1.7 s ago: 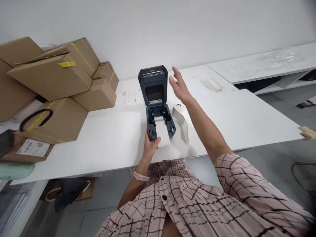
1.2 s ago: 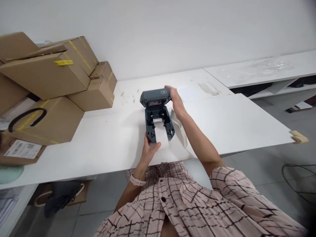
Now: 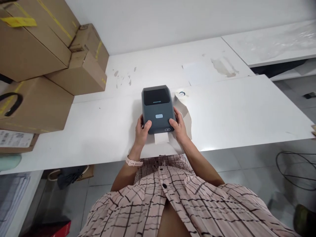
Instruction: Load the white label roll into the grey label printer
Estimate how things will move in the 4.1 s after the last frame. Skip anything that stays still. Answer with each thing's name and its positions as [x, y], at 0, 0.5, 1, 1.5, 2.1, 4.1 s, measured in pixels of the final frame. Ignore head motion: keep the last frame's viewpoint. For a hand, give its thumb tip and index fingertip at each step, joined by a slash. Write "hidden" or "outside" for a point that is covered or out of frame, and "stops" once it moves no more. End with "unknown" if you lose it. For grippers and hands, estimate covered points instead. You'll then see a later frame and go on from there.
grey label printer: [158, 110] [157, 109] [158, 109] [155, 97] [155, 91] [155, 90]
small white paper roll: [157, 111] [157, 111] [157, 111] [157, 111] [155, 111] [196, 108]
large white label roll: [181, 97] [181, 97] [181, 97] [181, 97] hidden [154, 105]
left hand: [150, 119]/[146, 112] [144, 134]/[147, 135] [133, 114]/[138, 106] [152, 109]/[144, 97] [147, 112]/[139, 98] [148, 111]/[139, 96]
right hand: [169, 118]/[173, 106] [154, 127]/[152, 114] [181, 117]/[176, 104] [165, 79]/[164, 70] [157, 115]/[149, 111] [154, 113]/[150, 102]

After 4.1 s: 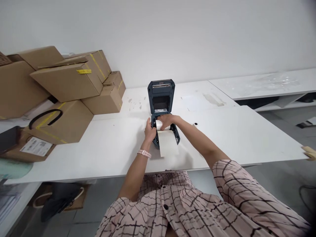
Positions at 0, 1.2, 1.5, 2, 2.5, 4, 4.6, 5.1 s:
grey label printer: [162, 113] [162, 115] [162, 114] [166, 126] [164, 126] [165, 127] [166, 123] [163, 114]
left hand: [156, 128]/[149, 116] [162, 133]/[152, 125] [165, 140]/[150, 131] [152, 133]/[143, 128] [158, 133]/[152, 127] [156, 137]/[151, 131] [149, 119]/[148, 113] [156, 128]/[154, 122]
right hand: [162, 130]/[158, 122] [168, 132]/[164, 125] [177, 78]/[171, 76] [175, 125]/[174, 116] [174, 133]/[176, 123] [174, 136]/[174, 125] [180, 112]/[179, 101] [168, 86]/[171, 77]

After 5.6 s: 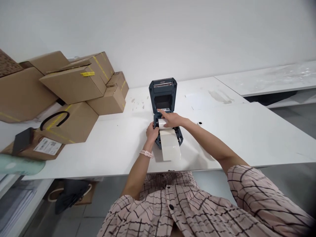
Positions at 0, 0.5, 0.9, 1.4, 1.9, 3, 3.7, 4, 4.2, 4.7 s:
grey label printer: [165, 113] [165, 114] [164, 115] [164, 113] hidden [165, 113] [165, 115] [167, 127] stops
small white paper roll: [200, 124] [200, 124] [200, 124] [199, 125] [164, 125] [166, 128] stops
large white label roll: [164, 123] [178, 115] [185, 115] stops
right hand: [164, 128]/[157, 112] [179, 125]/[168, 103] [183, 118]/[182, 103] [199, 130]/[194, 124] [165, 126]/[161, 122] [170, 143]/[163, 141] [180, 81]/[171, 77] [176, 128]/[169, 122] [175, 132]/[179, 122] [175, 133]/[180, 124]

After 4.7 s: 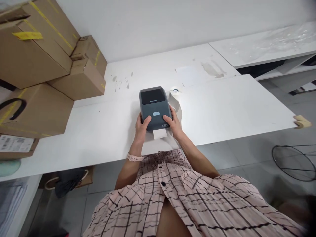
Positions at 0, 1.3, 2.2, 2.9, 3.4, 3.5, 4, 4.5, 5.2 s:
grey label printer: [155, 109] [154, 110] [151, 94] [151, 92] [151, 93] [151, 92] [152, 92] [151, 89] [151, 92]
small white paper roll: [154, 110] [154, 110] [154, 110] [152, 110] [194, 100] [191, 101] [189, 103] stops
large white label roll: [175, 93] [175, 93] [175, 93] [175, 93] [175, 93] [175, 93] [174, 94] [155, 99] [152, 106]
left hand: [150, 117]/[145, 111] [142, 120]/[139, 111] [148, 110]/[140, 99] [144, 111]/[138, 99] stops
right hand: [164, 116]/[169, 105] [166, 119]/[166, 106] [153, 55]/[156, 39] [156, 113]/[147, 111] [194, 105]/[192, 99] [190, 105]/[188, 99] [176, 101]/[170, 90] [158, 107]/[152, 95] [150, 119]/[145, 110]

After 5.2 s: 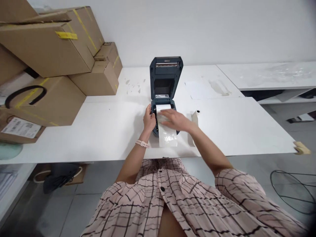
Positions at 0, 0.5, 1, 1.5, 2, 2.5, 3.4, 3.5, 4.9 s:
grey label printer: [164, 98] [164, 99] [165, 100] [167, 114] [166, 113] [166, 114] [167, 114] [167, 114] [164, 98]
left hand: [154, 113]/[151, 103] [158, 116]/[154, 109] [162, 124]/[154, 114] [149, 119]/[142, 113] [157, 122]/[154, 117] [170, 142]/[166, 147] [153, 124]/[150, 116] [152, 123]/[150, 115] [154, 116]/[154, 109]
right hand: [160, 123]/[156, 114] [161, 137]/[157, 123] unknown

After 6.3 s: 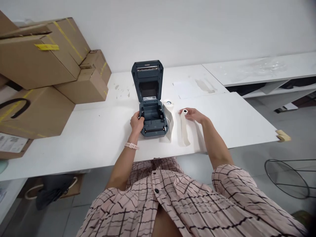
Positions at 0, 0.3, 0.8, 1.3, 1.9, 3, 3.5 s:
grey label printer: [150, 101] [150, 101] [151, 100] [150, 100] [151, 100] [150, 101] [153, 115]
small white paper roll: [185, 113] [161, 106] [149, 117] [148, 118] [150, 119] [150, 123] [150, 123]
left hand: [142, 119]/[142, 112] [143, 119]/[142, 111] [144, 118]/[142, 111] [147, 117]/[142, 110] [148, 117]/[142, 110] [146, 113]/[142, 111] [128, 115]/[131, 112]
right hand: [184, 117]/[181, 111] [162, 114]/[157, 109] [151, 118]/[146, 114] [154, 128]/[148, 127] [156, 131]/[151, 130] [162, 61]/[155, 61] [166, 102]/[159, 96]

